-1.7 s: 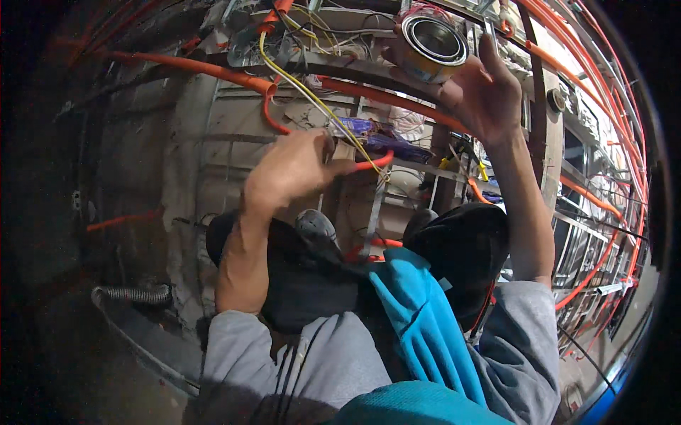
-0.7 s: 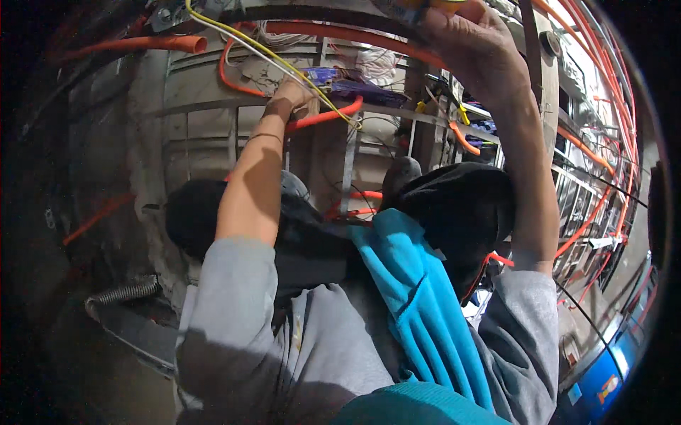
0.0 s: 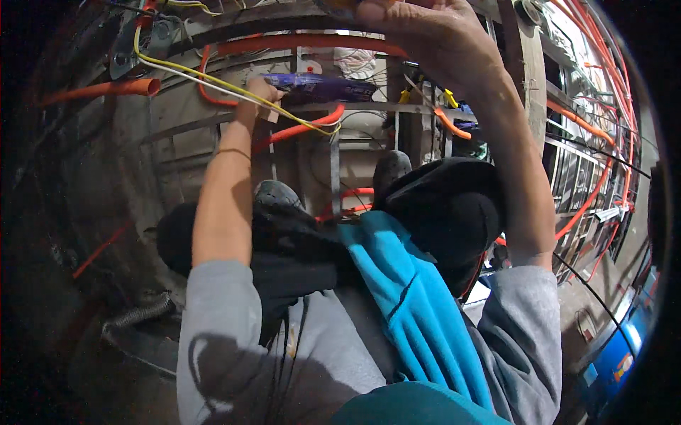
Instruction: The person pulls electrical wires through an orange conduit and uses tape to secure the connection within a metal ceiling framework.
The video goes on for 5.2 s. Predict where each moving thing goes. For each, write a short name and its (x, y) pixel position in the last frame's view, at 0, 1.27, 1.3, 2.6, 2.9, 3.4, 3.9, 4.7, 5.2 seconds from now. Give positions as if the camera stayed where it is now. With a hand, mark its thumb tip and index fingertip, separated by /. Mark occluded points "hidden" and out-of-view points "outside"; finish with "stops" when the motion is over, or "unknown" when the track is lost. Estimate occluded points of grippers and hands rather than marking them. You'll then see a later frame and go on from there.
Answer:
open metal can with yellow label: (343, 5) outside outside (370, 1) (356, 4) (345, 6) outside (540, 60) (533, 56)
purple Philflex cardboard box: (317, 87) (199, 169) (197, 170) (203, 168) (197, 178) (194, 177) (193, 170) (188, 171) (183, 187)
left hand: (281, 93)/(269, 94) (222, 230)/(205, 233) (222, 231)/(206, 234) (213, 225)/(196, 231) (212, 233)/(194, 237) (211, 230)/(193, 235) (208, 215)/(191, 219) (200, 216)/(187, 219) (189, 250)/(179, 242)
right hand: (364, 8)/outside (407, 2)/outside (409, 2)/outside (363, 29)/outside (349, 32)/outside (334, 40)/outside (350, 30)/outside (535, 73)/(553, 52) (527, 64)/(543, 47)

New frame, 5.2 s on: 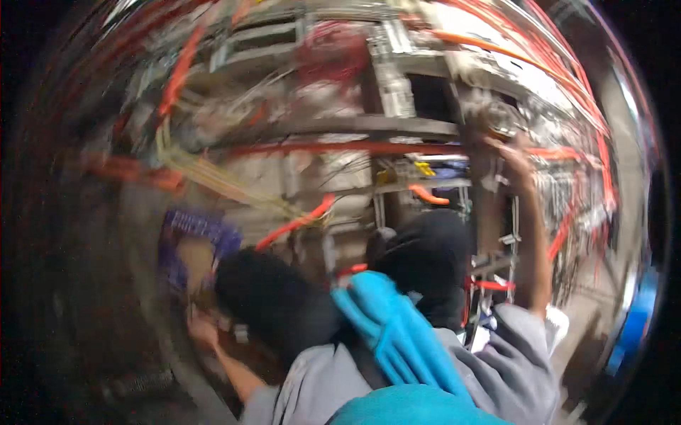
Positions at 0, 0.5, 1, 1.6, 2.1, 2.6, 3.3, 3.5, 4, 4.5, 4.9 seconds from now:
open metal can with yellow label: (498, 123) (504, 126) (511, 129) stops
purple Philflex cardboard box: (198, 252) (201, 256) (194, 257) (196, 265) (198, 257) (200, 240) (213, 227) (228, 219) (212, 236) stops
small cardboard strip: hidden hidden hidden hidden hidden hidden hidden (124, 277) (125, 218) (189, 209) (190, 199)
left hand: (200, 309)/(191, 301) (157, 301)/(156, 301) (142, 286)/(143, 286) (141, 271)/(143, 271) (145, 261)/(150, 260) (145, 274)/(148, 268) (148, 278)/(154, 275) (121, 282)/(120, 274) (132, 219)/(122, 204) (180, 212)/(180, 209) (182, 198)/(183, 203)
right hand: (489, 136)/(503, 115) (571, 156)/(564, 144) (154, 251)/(147, 239) (162, 261)/(154, 255) (167, 259)/(164, 243) (167, 271)/(158, 266) (174, 277)/(168, 268) (197, 262)/(187, 254) (170, 220)/(160, 208) (204, 210)/(202, 199) (205, 206)/(204, 195)

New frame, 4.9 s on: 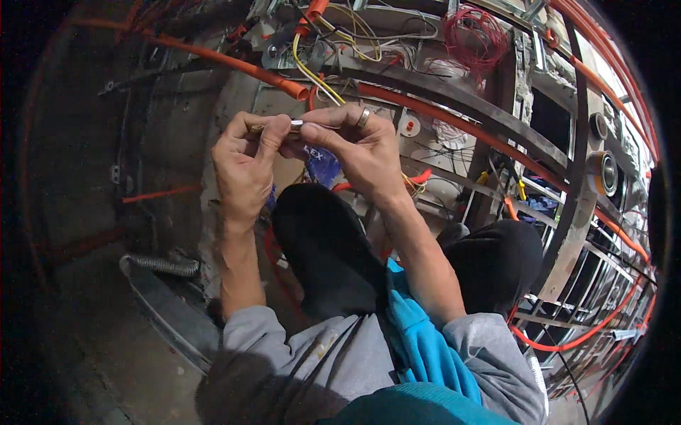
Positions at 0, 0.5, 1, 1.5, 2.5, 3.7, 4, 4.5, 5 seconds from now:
small cardboard strip: (293, 124) (306, 121) (298, 125) (296, 69) (314, 37) (412, 15) (412, 11) (408, 13) (400, 13)
left hand: (285, 120)/(282, 126) (299, 114)/(284, 102) (289, 121)/(288, 125) (281, 69)/(283, 76) (306, 30)/(306, 44) (394, 30)/(367, 20) (394, 23)/(368, 15) (419, 29)/(406, 24) (416, 33)/(404, 30)
right hand: (306, 135)/(307, 125) (321, 121)/(328, 109) (319, 128)/(320, 112) (337, 74)/(328, 62) (331, 33)/outside (433, 24)/(429, 28) (429, 27)/(425, 31) (426, 33)/(422, 34) (418, 31)/(415, 33)

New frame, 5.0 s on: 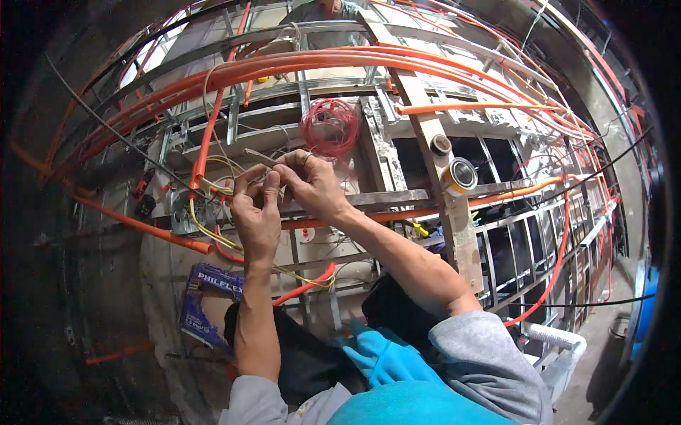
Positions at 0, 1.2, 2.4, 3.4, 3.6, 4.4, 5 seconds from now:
small cardboard strip: (263, 159) (268, 153) (258, 144) (295, 140) (294, 139) (289, 133) (284, 135)
yellow and white wire bunch: (223, 241) (223, 241) (223, 241) (223, 241) (223, 241) (253, 250) (230, 294)
left hand: (277, 174)/(270, 172) (274, 175)/(265, 169) (262, 164)/(258, 162) (312, 225)/(302, 215) (311, 268)/(304, 259) (281, 269)/(268, 262) (227, 280)/(245, 281)
right hand: (279, 169)/(279, 169) (278, 161)/(278, 160) (274, 156)/(274, 153) (301, 142)/(299, 146) (305, 138)/(302, 143) (297, 135)/(296, 142) (293, 146)/(289, 142)

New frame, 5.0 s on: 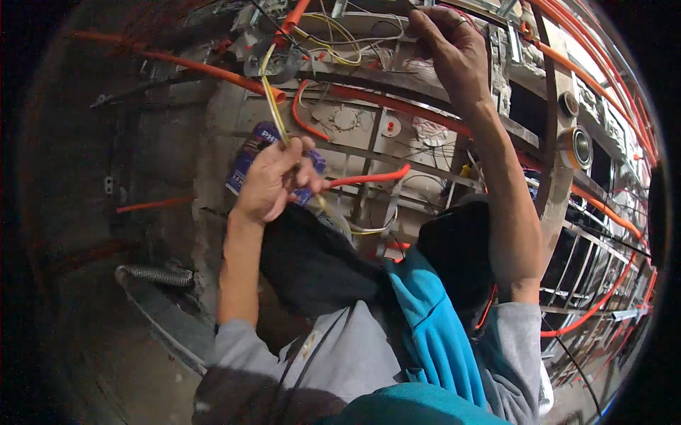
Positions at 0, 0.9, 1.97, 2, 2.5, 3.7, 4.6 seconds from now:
small cardboard strip: (408, 7) outside outside outside hidden (603, 163) (613, 178)
yellow and white wire bunch: (289, 154) (203, 147) (250, 151) stops
long straight orange conduit pipe: (438, 118) (438, 118) (438, 118) (438, 118) (417, 119) (484, 145) (461, 132)
left hand: (292, 138)/(313, 146) (201, 155)/(202, 147) (388, 134)/(394, 138) (395, 127)/(402, 132) (373, 99)/(378, 99) (361, 101)/(370, 99) (386, 101)/(390, 93)
right hand: (416, 20)/(411, 18) (410, 20)/(407, 22) (418, 15)/(417, 8) (424, 13)/(423, 6) (433, 4)/(429, 6) (618, 180)/(621, 170) (626, 190)/(627, 179)

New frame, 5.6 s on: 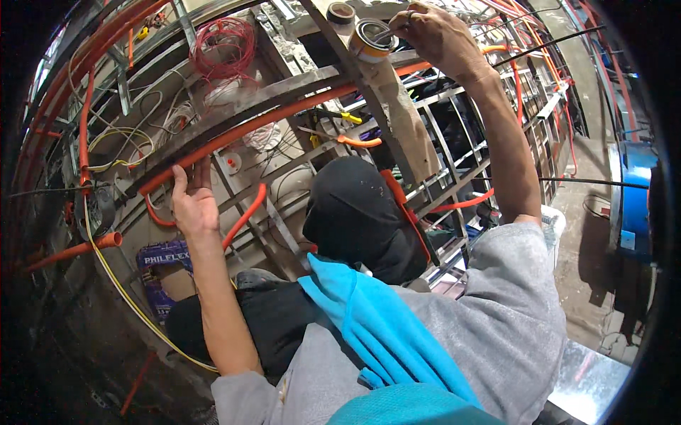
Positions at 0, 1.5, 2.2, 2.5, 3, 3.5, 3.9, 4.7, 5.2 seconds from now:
small cardboard strip: (387, 33) (376, 34) (412, 21) (277, 39) (147, 181) (141, 193) (138, 187) (133, 193) (154, 194)
long straight orange conduit pipe: (271, 117) (272, 118) (252, 128) (248, 132) (247, 131) (241, 136) (241, 134) (243, 131) (242, 139)
left hand: (175, 167)/(179, 155) (184, 163)/(194, 152) (205, 151)/(209, 144) (209, 157)/(204, 154) (218, 149)/(214, 144) (220, 150)/(212, 143) stops
right hand: (409, 32)/(402, 34) (398, 30)/(389, 24) (448, 24)/(437, 13) (319, 29)/(302, 19) (162, 163)/(151, 159) (153, 164)/(136, 172) (148, 162)/(132, 172) (138, 185)/(127, 182) (181, 174)/(153, 181)

